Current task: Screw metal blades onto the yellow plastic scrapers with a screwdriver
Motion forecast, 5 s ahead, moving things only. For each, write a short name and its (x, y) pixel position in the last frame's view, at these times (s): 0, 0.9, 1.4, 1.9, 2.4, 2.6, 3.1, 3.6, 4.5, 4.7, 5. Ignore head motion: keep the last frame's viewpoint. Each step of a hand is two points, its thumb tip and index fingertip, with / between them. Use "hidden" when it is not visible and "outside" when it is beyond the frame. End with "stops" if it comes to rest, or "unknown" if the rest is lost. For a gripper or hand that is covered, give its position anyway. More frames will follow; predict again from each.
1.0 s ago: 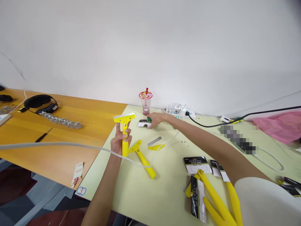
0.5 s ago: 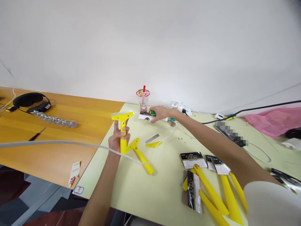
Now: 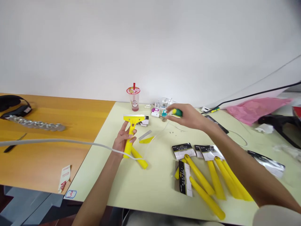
yellow plastic scraper: (131, 132) (121, 135) (127, 129) (175, 94) (214, 111) (222, 120) (209, 129) (198, 126) (200, 123) (202, 123) (197, 124)
green and yellow screwdriver: (176, 112) (151, 117) (154, 106) (176, 112) (214, 124) (237, 131) (226, 175) (210, 187) (210, 161) (215, 148) (216, 134)
black and white packaging card: (144, 121) (145, 122) (148, 123) (158, 108) (167, 94) (227, 115) (204, 151) (188, 161) (197, 139) (203, 130) (209, 123)
left hand: (133, 136)/(129, 121) (125, 142)/(115, 121) (132, 137)/(124, 117) (180, 111)/(168, 65) (216, 129)/(210, 82) (225, 138)/(220, 96) (211, 138)/(210, 115) (207, 127)/(197, 114) (212, 117)/(195, 105) (214, 117)/(194, 111) (205, 117)/(193, 107)
right hand: (166, 116)/(165, 112) (148, 126)/(150, 118) (152, 112)/(152, 110) unknown

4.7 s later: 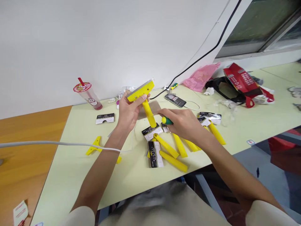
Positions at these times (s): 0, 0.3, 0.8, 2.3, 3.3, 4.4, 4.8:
yellow plastic scraper: (145, 104) (143, 105) (143, 118) (154, 135) (65, 89) (48, 93) (53, 93)
green and yellow screwdriver: (167, 121) (163, 110) (157, 111) (163, 129) (140, 100) (121, 102) (129, 102)
black and white packaging card: (150, 109) (147, 101) (135, 117) (146, 125) (47, 84) (35, 88) (41, 88)
left hand: (150, 95)/(137, 94) (145, 96)/(135, 90) (146, 107)/(142, 100) (152, 119)/(150, 117) (50, 76)/(26, 62) (36, 79)/(19, 68) (42, 80)/(28, 70)
right hand: (172, 121)/(159, 115) (167, 110)/(153, 102) (153, 110)/(149, 106) (147, 128)/(152, 131) (131, 101)/(132, 100) (121, 108)/(120, 104) (129, 107)/(129, 103)

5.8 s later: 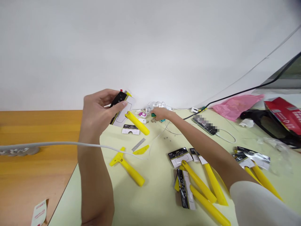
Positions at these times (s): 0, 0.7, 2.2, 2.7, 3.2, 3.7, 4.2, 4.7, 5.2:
yellow plastic scraper: (129, 116) (149, 148) (128, 135) (139, 137) (168, 133) (170, 130) (169, 132) (170, 134) (170, 135)
green and yellow screwdriver: (153, 115) (154, 118) (155, 117) (180, 112) (242, 114) (192, 118) (187, 122) (186, 123) (185, 124)
black and white packaging card: (121, 109) (142, 144) (120, 134) (133, 135) (163, 129) (168, 133) (172, 139) stops
left hand: (129, 102)/(125, 95) (150, 139)/(141, 134) (120, 134)/(119, 130) (137, 134)/(131, 124) (168, 129)/(166, 117) (168, 126)/(167, 116) (170, 129)/(173, 116) (171, 131)/(172, 118) (170, 132)/(174, 120)
right hand: (153, 120)/(152, 116) (155, 123)/(154, 119) (155, 122)/(155, 117) (170, 107)/(171, 109) (235, 107)/(223, 109) (179, 120)/(180, 123) (176, 123)/(178, 127) (178, 124)/(179, 127) (178, 126)/(179, 128)

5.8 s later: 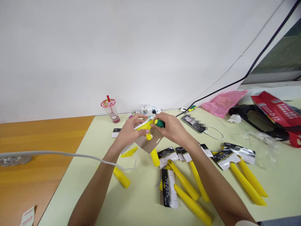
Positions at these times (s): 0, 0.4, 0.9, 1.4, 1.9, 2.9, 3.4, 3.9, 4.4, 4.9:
yellow plastic scraper: (149, 136) (147, 133) (149, 133) (148, 133) (151, 135) (149, 135) (147, 134) (144, 132) (143, 129) (142, 127)
green and yellow screwdriver: (160, 124) (159, 127) (157, 120) (192, 106) (174, 112) (166, 117) (164, 117) (160, 123) stops
black and white packaging card: (149, 141) (148, 140) (149, 137) (150, 134) (151, 135) (150, 136) (148, 136) (146, 135) (146, 132) (144, 131)
left hand: (150, 132)/(148, 119) (150, 125)/(148, 121) (150, 130)/(148, 121) (149, 130)/(149, 122) (152, 132)/(152, 122) (150, 129)/(151, 123) (148, 128)/(146, 120) (146, 127)/(144, 118) (143, 123)/(142, 116) (142, 122)/(140, 114)
right hand: (154, 125)/(154, 124) (152, 129)/(159, 129) (157, 128)/(152, 119) (182, 103)/(192, 102) (162, 112)/(173, 109) (158, 121)/(162, 112) (158, 119)/(158, 113) (157, 129)/(152, 123) (155, 124)/(154, 116) (155, 124)/(154, 121)

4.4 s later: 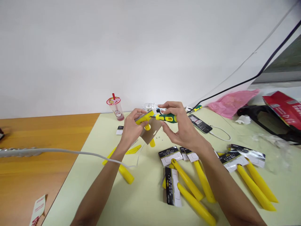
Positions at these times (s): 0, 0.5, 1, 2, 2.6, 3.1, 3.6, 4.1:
yellow plastic scraper: (148, 127) (147, 125) (148, 126) (147, 126) (149, 127) (145, 124) (143, 122) (139, 117)
green and yellow screwdriver: (166, 117) (166, 120) (167, 119) (164, 120) (170, 121) (160, 121) (166, 118) (163, 118)
black and white packaging card: (151, 131) (149, 130) (151, 131) (148, 129) (152, 131) (147, 128) (149, 127) (145, 122)
left hand: (148, 122)/(147, 114) (147, 120)/(145, 113) (147, 120)/(146, 114) (147, 119)/(145, 112) (148, 121)/(148, 115) (143, 118)/(143, 112) (140, 117)/(145, 113) (137, 114)/(139, 105)
right hand: (161, 123)/(161, 114) (161, 122)/(160, 119) (158, 122)/(162, 116) (159, 122)/(160, 118) (157, 119)/(171, 121) (163, 123)/(158, 121) (162, 112)/(174, 126) (159, 122)/(164, 118)

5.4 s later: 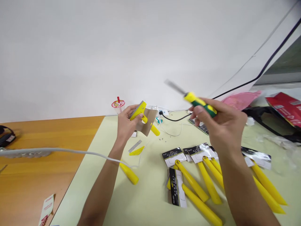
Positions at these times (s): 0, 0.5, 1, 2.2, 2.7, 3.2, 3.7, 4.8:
yellow plastic scraper: (144, 119) (188, 166) (177, 189) hidden hidden hidden hidden hidden
green and yellow screwdriver: (197, 102) (207, 151) (182, 168) (181, 149) (188, 133) (181, 143) (171, 151) (182, 152)
black and white packaging card: (146, 122) (182, 156) (167, 175) hidden hidden hidden hidden hidden
yellow plastic scraper: (127, 171) (127, 171) (127, 171) (124, 153) (172, 129) (167, 143) (160, 156) (171, 170)
metal scraper blade: (135, 146) (135, 146) (135, 146) (135, 146) (135, 146) (137, 144) (139, 140) (158, 153)
left hand: (144, 115)/(141, 106) (188, 149)/(188, 136) (126, 147)/(127, 144) (119, 135)/(116, 131) (145, 132)/(144, 129) (138, 144)/(136, 143) (142, 142)/(137, 141) (148, 141)/(146, 141)
right hand: (194, 108)/(193, 101) (188, 160)/(198, 158) (175, 174)/(182, 175) (167, 149)/(170, 157) (169, 137)/(183, 138) (165, 146)/(175, 147) (156, 159)/(167, 157) (166, 152)/(175, 157)

